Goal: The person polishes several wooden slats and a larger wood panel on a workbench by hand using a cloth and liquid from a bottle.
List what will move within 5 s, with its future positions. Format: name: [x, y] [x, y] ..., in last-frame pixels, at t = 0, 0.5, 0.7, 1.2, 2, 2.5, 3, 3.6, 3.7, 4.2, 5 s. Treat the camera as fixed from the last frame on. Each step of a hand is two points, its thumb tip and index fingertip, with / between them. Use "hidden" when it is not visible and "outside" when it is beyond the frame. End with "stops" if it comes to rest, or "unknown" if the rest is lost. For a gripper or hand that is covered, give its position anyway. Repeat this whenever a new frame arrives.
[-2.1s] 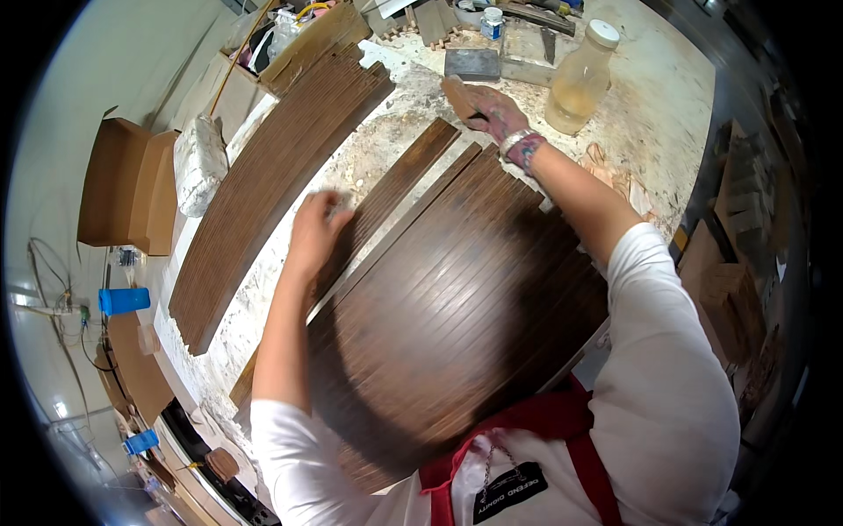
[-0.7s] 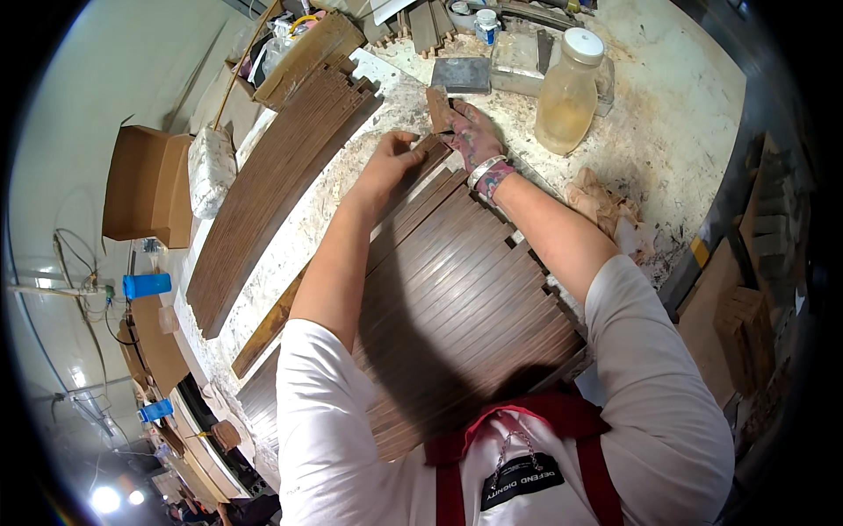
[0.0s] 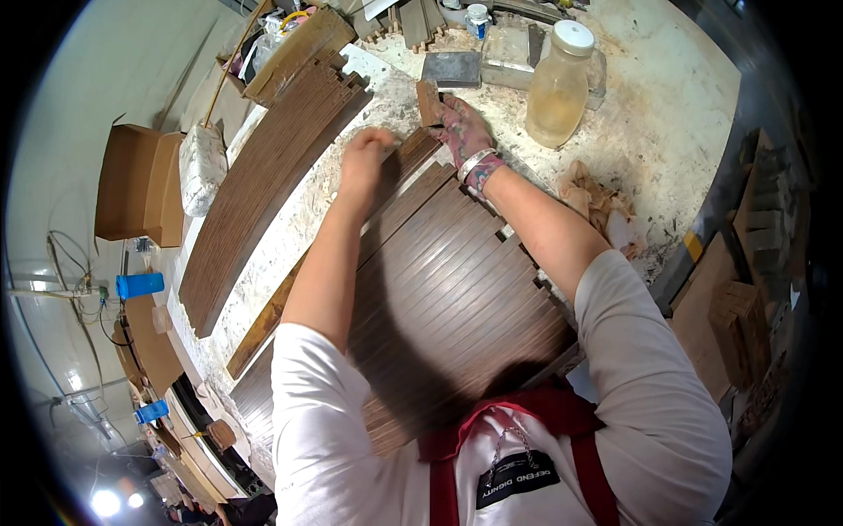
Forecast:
small sanding block: [428, 104] [430, 106] [414, 107] [421, 104] [433, 107] [431, 141] [307, 223] [210, 314] [209, 345] [211, 340] [205, 336]
dark wooden slat: [320, 246] [331, 231] [315, 268] [328, 265] hidden hidden hidden hidden hidden hidden hidden
dark wooden slat: hidden hidden hidden [250, 238] [297, 244] [279, 268] [265, 291] [266, 294] [254, 308] [253, 310] [261, 296]
left hand: [381, 146]/[387, 142] [322, 263]/[306, 242] [316, 275]/[308, 251] [271, 235]/[245, 216] [296, 267]/[282, 245] [299, 270]/[283, 247] [276, 293]/[257, 266] [280, 281]/[264, 267] [266, 286]/[251, 270] [258, 292]/[254, 273] [281, 289]/[267, 270]
right hand: [439, 107]/[439, 95] [431, 109]/[424, 100] [432, 106]/[428, 97] [440, 103]/[434, 100] [420, 113]/[421, 93] [406, 139]/[430, 125] [286, 240]/[310, 205] [213, 320]/[209, 305] [211, 350]/[205, 340] [211, 341]/[211, 334] [204, 339]/[208, 328]

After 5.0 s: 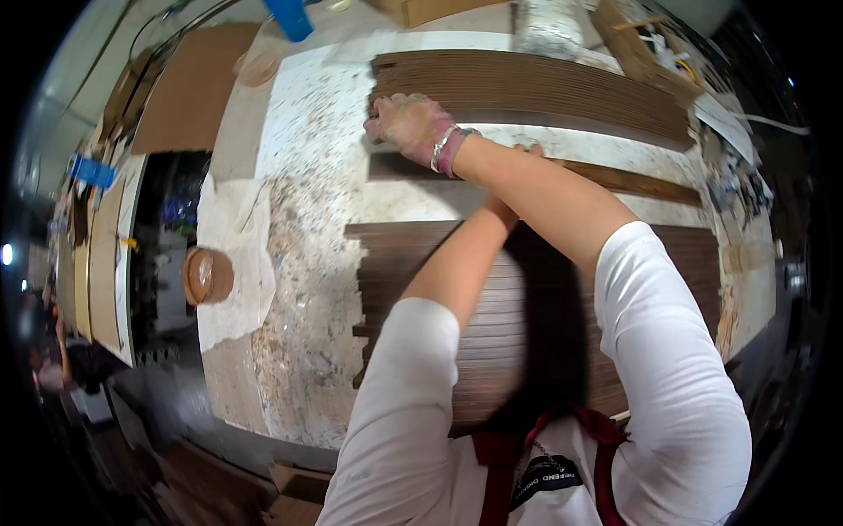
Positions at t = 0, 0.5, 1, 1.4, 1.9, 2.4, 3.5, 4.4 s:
small sanding block: [374, 129] [712, 196] [667, 172] [690, 213] [687, 210] [697, 186] [361, 168] [355, 188]
dark wooden slat: [540, 171] [597, 169] [593, 176] [650, 222] [650, 217] [650, 217] hidden hidden
dark wooden slat: hidden hidden hidden hidden [562, 128] [549, 160] [538, 169] [532, 160]
left hand: [549, 185]/[552, 158] [579, 181]/[584, 154] [531, 178]/[545, 151] [590, 207]/[579, 206] [546, 155]/[552, 120] [543, 174]/[544, 146] [542, 179]/[535, 153] [548, 176]/[543, 151]
right hand: [377, 130]/[389, 125] [718, 196]/[715, 195] [672, 186]/[670, 180] [695, 216]/[691, 207] [694, 213]/[689, 211] [702, 179]/[695, 180] [372, 173]/[361, 167] [363, 189]/[357, 192]

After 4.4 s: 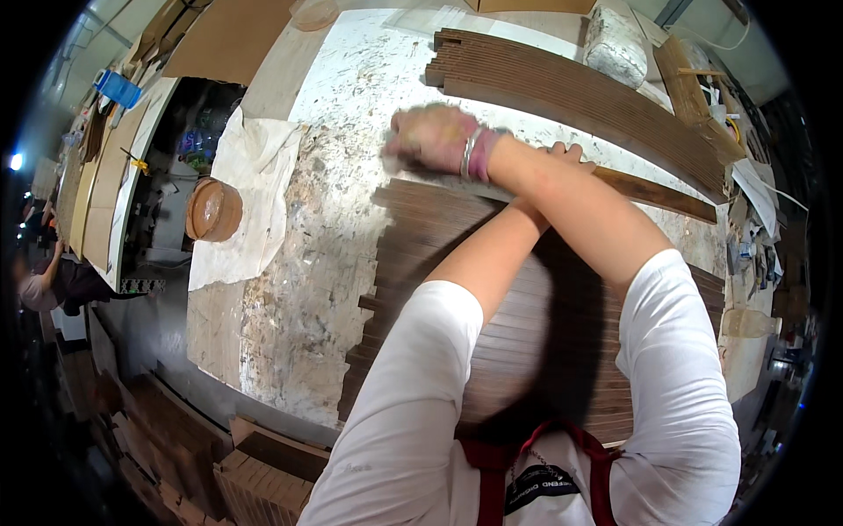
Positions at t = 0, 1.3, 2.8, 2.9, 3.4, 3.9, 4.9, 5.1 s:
small sanding block: [394, 154] [708, 251] [722, 229] [719, 224] [731, 235] [418, 142] [441, 91] [621, 149]
dark wooden slat: [573, 174] [597, 192] [598, 220] [598, 220] hidden hidden hidden hidden
dark wooden slat: hidden hidden [599, 170] [609, 176] [602, 177] [579, 170] [565, 161] [567, 161]
left hand: [587, 193]/[588, 168] [591, 209]/[601, 179] [599, 187]/[601, 158] [607, 193]/[612, 164] [604, 200]/[615, 167] [570, 176]/[566, 154] [564, 165]/[565, 145] [559, 171]/[555, 147]
right hand: [402, 157]/[395, 158] [709, 247]/[705, 247] [726, 230]/[722, 225] [723, 224]/[720, 221] [733, 237]/[734, 228] [429, 147]/[417, 140] [458, 95]/[448, 88] [622, 160]/[625, 139]

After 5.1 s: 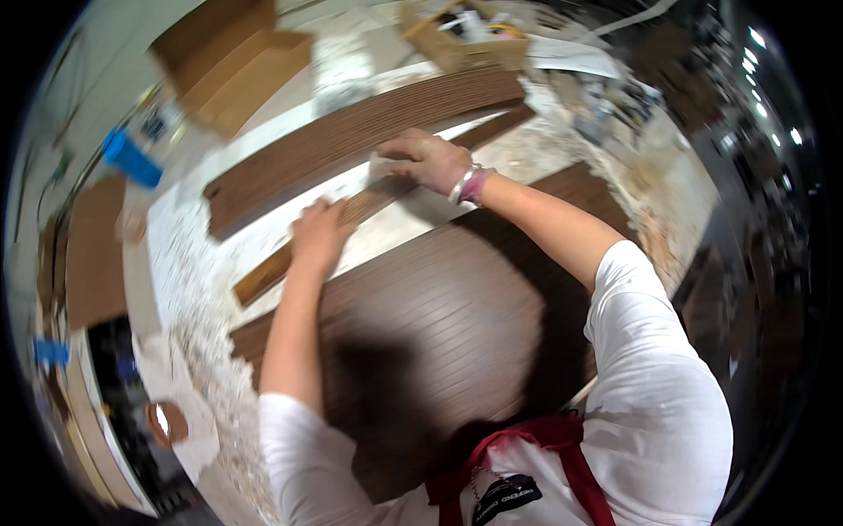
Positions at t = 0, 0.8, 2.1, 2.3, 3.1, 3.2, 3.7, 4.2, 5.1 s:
small sanding block: [383, 164] [561, 145] [546, 121] [560, 143] [235, 293] [229, 251] [223, 267] [344, 183] [555, 143]
dark wooden slat: [362, 205] [408, 200] [409, 234] [409, 234] hidden hidden hidden hidden hidden
dark wooden slat: hidden hidden [403, 183] [400, 186] [379, 205] [378, 204] [362, 194] [374, 195] [396, 197]
left hand: [354, 224]/[342, 205] [412, 220]/[402, 190] [408, 200]/[398, 172] [406, 201]/[396, 173] [375, 216]/[367, 204] [375, 213]/[367, 193] [363, 204]/[355, 190] [358, 218]/[344, 201] [398, 217]/[387, 189]
right hand: [388, 174]/[384, 152] [557, 141]/[557, 141] [542, 117]/[545, 120] [558, 139]/[559, 137] [239, 287]/[231, 288] [234, 249]/[227, 248] [233, 264]/[217, 260] [355, 183]/[342, 169] [552, 139]/[553, 135]

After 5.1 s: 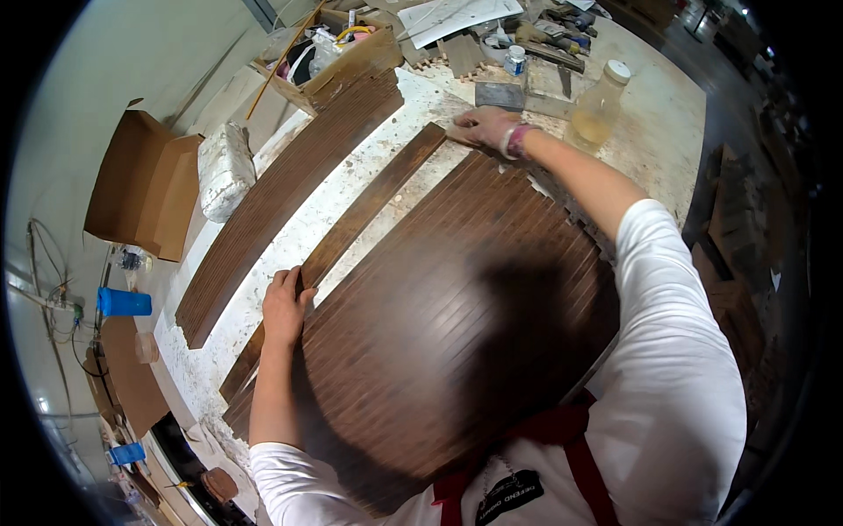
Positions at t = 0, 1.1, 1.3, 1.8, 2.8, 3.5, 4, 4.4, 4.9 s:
small sanding block: [461, 134] [493, 133] [494, 131] [495, 133] [459, 112] [221, 377] [192, 341] [208, 343] [389, 155]
dark wooden slat: [314, 267] [330, 287] [330, 287] hidden hidden hidden hidden hidden hidden
dark wooden slat: hidden [302, 218] [301, 219] [301, 219] [315, 243] [292, 275] [281, 273] [291, 274] [293, 262]
left hand: [314, 292]/[297, 268] [323, 242]/[302, 217] [306, 245]/[283, 219] [241, 218]/[221, 201] [319, 267]/[298, 237] [296, 284]/[277, 272] [280, 269]/[266, 253] [296, 278]/[284, 262] [297, 279]/[278, 263]
right hand: [451, 134]/[460, 123] [506, 126]/[496, 126] [505, 127]/[495, 128] [508, 130]/[496, 129] [461, 118]/[461, 106] [219, 372]/[216, 372] [194, 342]/[188, 333] [206, 342]/[201, 331] [375, 166]/[385, 149]

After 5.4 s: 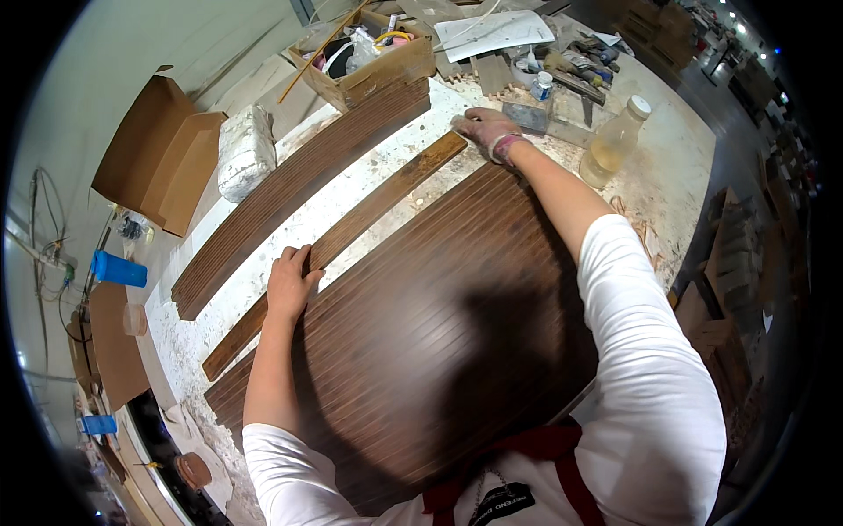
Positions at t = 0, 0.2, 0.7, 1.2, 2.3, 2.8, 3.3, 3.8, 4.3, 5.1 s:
small sanding block: [464, 128] [472, 144] [509, 142] [512, 144] [465, 124] [582, 142] [420, 302] [263, 481] [238, 455] [252, 463]
dark wooden slat: [320, 251] [318, 255] [328, 284] [328, 284] hidden hidden hidden hidden hidden hidden
wooden slat with amber patches: hidden hidden hidden hidden [337, 226] [347, 241] [395, 399] [382, 397] [383, 388] [354, 381]
stack of wooden slats: [286, 184] [286, 184] [286, 184] [289, 183] [293, 202] stops
left hand: [321, 274]/[308, 249] [318, 279]/[303, 254] [314, 264]/[307, 248] [312, 200]/[287, 162] [337, 248]/[331, 216] [335, 279]/[321, 239] [433, 400]/[412, 369] [414, 382]/[403, 361] [428, 372]/[419, 353] [397, 361]/[386, 334]
right hand: [458, 120]/[469, 120] [461, 140]/[470, 137] [518, 135]/[510, 134] [522, 144]/[512, 145] [458, 124]/[467, 121] [583, 135]/[577, 125] [433, 311]/[417, 281] [263, 483]/[260, 478] [247, 454]/[244, 454] [256, 462]/[252, 458]

